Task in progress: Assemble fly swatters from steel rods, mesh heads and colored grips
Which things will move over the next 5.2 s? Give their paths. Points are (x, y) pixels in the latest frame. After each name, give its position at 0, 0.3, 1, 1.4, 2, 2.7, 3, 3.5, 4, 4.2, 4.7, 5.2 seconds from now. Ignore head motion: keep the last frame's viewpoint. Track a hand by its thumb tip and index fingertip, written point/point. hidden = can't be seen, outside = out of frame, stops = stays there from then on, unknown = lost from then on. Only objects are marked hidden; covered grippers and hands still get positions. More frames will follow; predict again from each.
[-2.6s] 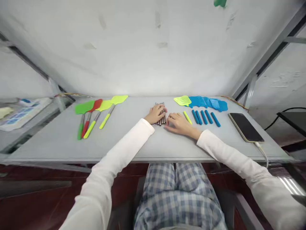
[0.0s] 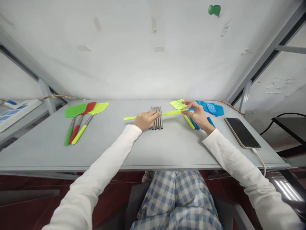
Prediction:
right hand: (182, 110)/(184, 111) (184, 114)/(181, 121) (181, 110)/(178, 108) (188, 109)/(184, 114) (186, 114)/(182, 121) (183, 114)/(181, 118) (188, 107)/(181, 107) (181, 115)/(183, 102) (186, 112)/(185, 117) (186, 106)/(179, 108) (183, 114)/(180, 120) (179, 115)/(178, 106)

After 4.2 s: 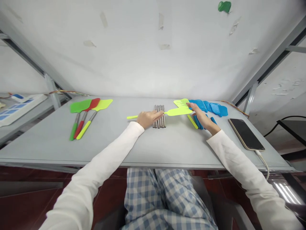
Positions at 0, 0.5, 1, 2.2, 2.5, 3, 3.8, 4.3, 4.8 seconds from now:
yellow mesh swatter head: (179, 111) (182, 116) (179, 116) (181, 93) (176, 96) (171, 91) (180, 104) (175, 105) (177, 104)
steel rod: (153, 115) (156, 118) (153, 116) (167, 122) (160, 128) (164, 125) (147, 127) (167, 114) (182, 109)
yellow grip: (132, 118) (136, 119) (132, 117) (150, 151) (143, 158) (156, 158) (143, 162) (162, 141) (170, 128)
left hand: (162, 115)/(159, 115) (164, 118)/(162, 118) (162, 117)/(161, 117) (172, 113)/(170, 118) (172, 111)/(167, 117) (172, 105)/(167, 112) (148, 113)/(144, 119) (168, 103)/(168, 105) (178, 117)/(180, 117)
right hand: (190, 104)/(183, 106) (187, 113)/(184, 118) (182, 114)/(182, 105) (184, 77)/(188, 90) (179, 79)/(183, 93) (172, 73)/(174, 89) (176, 92)/(181, 97) (176, 95)/(172, 101) (187, 97)/(190, 97)

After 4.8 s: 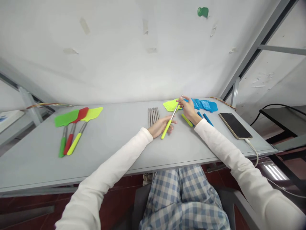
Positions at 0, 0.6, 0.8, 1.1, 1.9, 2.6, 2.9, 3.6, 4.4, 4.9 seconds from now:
steel rod: (176, 109) (174, 107) (177, 105) (187, 109) (174, 108) (177, 105) (175, 113) (160, 119) (162, 119) (164, 119)
yellow grip: (166, 129) (167, 119) (169, 118) (176, 117) (165, 115) (171, 117) (169, 120) (151, 116) (167, 120) (180, 116)
left hand: (172, 117)/(175, 117) (172, 117)/(174, 118) (174, 118)/(174, 116) (176, 121)/(172, 119) (170, 116)/(167, 119) (171, 115)/(171, 123) (174, 122)/(172, 122) (152, 114)/(157, 106) (163, 118)/(157, 107) unknown
right hand: (179, 98)/(182, 97) (185, 97)/(179, 99) (180, 96)/(178, 100) (182, 102)/(188, 109) (178, 97)/(183, 104) (181, 90)/(188, 99) (176, 100)/(181, 109) (159, 109)/(162, 107) (165, 111)/(166, 109) (179, 115)/(177, 115)

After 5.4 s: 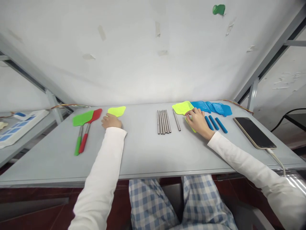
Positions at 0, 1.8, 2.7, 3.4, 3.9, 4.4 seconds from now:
yellow mesh swatter head: (117, 111) (156, 94) (176, 115) (174, 110) (183, 111) (181, 115)
steel rod: hidden (146, 110) (156, 116) (153, 114) (156, 116) (154, 116)
left hand: (133, 113)/(128, 112) (147, 111)/(148, 107) (159, 118)/(165, 118) (158, 115)/(162, 116) (162, 117)/(166, 116) (158, 116)/(163, 116)

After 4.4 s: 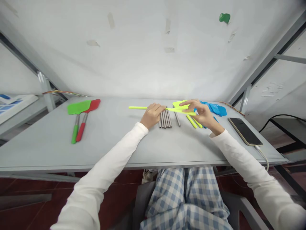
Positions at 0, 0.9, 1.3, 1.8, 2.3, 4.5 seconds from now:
yellow mesh swatter head: (182, 111) (180, 104) (183, 112) (181, 112) (179, 106) (210, 90)
steel rod: (157, 109) (155, 109) (158, 109) (156, 109) (154, 109) (159, 156)
yellow grip: (138, 107) (137, 112) (139, 108) (136, 108) (135, 110) (145, 199)
left hand: (161, 109)/(166, 110) (161, 108)/(164, 110) (163, 111)/(166, 112) (161, 111)/(164, 112) (160, 109)/(163, 111) (176, 130)/(163, 142)
right hand: (186, 112)/(184, 113) (193, 115)/(183, 111) (194, 100)/(181, 106) (189, 112)/(182, 109) (190, 114)/(182, 112) (207, 91)/(198, 91)

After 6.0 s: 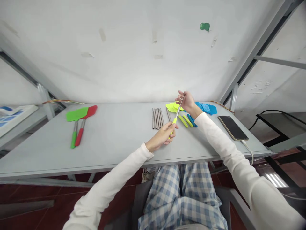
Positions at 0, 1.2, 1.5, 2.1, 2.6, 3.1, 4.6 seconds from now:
steel rod: (180, 105) (173, 117) (171, 120) hidden hidden hidden hidden
yellow grip: (173, 126) (158, 141) (152, 127) (165, 120) (179, 119) (184, 124) (178, 125)
left hand: (177, 125)/(179, 130) (160, 133)/(155, 144) (153, 131)/(156, 126) (166, 122)/(161, 116) (170, 120)/(172, 118) (160, 120)/(162, 120) unknown

